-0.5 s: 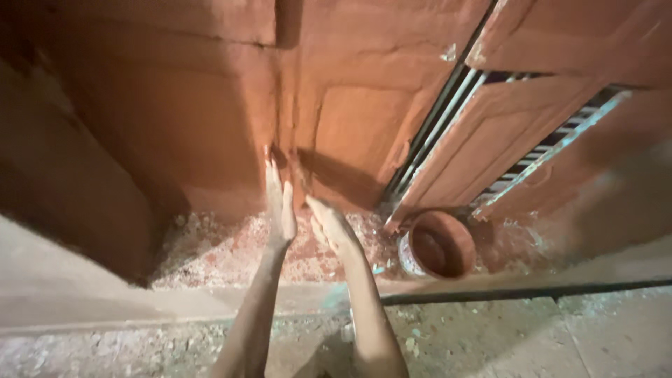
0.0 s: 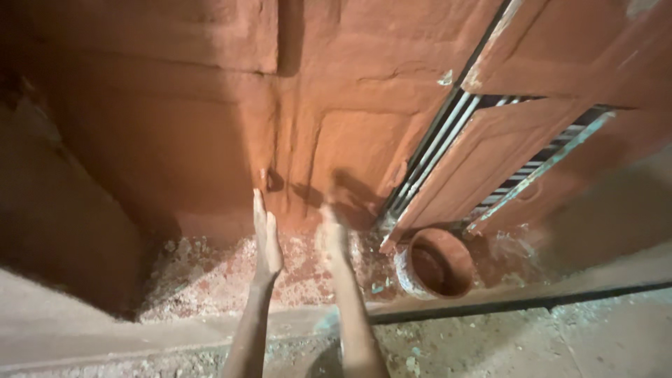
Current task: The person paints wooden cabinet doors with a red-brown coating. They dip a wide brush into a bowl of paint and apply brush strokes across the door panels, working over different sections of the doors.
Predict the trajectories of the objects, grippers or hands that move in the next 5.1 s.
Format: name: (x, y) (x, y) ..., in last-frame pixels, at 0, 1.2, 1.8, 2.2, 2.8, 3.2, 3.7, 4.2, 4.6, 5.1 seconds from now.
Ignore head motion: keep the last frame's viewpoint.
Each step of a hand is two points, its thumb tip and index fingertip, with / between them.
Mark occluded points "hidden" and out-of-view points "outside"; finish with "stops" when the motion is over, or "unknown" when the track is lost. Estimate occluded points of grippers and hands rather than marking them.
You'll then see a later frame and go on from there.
wide paint brush: (330, 197) (282, 204) (271, 210) (380, 191) (372, 185) (290, 196) (429, 265) (437, 257) (416, 273) (418, 255)
left hand: (270, 215)/(257, 191) (257, 218)/(244, 195) (216, 211)/(207, 190) (245, 210)/(234, 185) (253, 205)/(240, 179) (264, 206)/(249, 179) (322, 245)/(309, 218) (425, 308)/(403, 273) (435, 309)/(403, 277) (437, 308)/(406, 275)
right hand: (328, 202)/(322, 215) (280, 224)/(284, 218) (274, 249)/(279, 229) (367, 223)/(383, 203) (367, 226)/(377, 194) (303, 236)/(307, 205) (417, 300)/(432, 285) (449, 276)/(449, 269) (422, 284)/(424, 284) (429, 261)/(429, 264)

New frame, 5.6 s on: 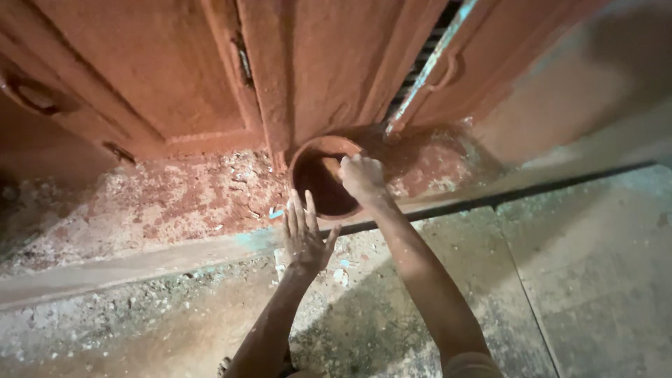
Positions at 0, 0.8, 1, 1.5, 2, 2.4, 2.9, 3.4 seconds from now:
wide paint brush: (332, 166) (324, 184) (340, 176) (321, 186) (324, 192) (335, 166) (370, 160) (348, 176)
left hand: (339, 226)/(305, 192) (336, 229)/(305, 193) (326, 216)/(288, 192) (321, 209)/(284, 185) (322, 207)/(285, 186) (324, 205)/(287, 185) (327, 205)/(288, 184) (326, 208)/(289, 190)
right hand: (344, 175)/(347, 174) (337, 187)/(337, 186) (345, 177)/(349, 177) (326, 184)/(327, 176) (328, 189)/(325, 184) (356, 169)/(356, 156) (406, 194)/(412, 175) (353, 174)/(352, 174)

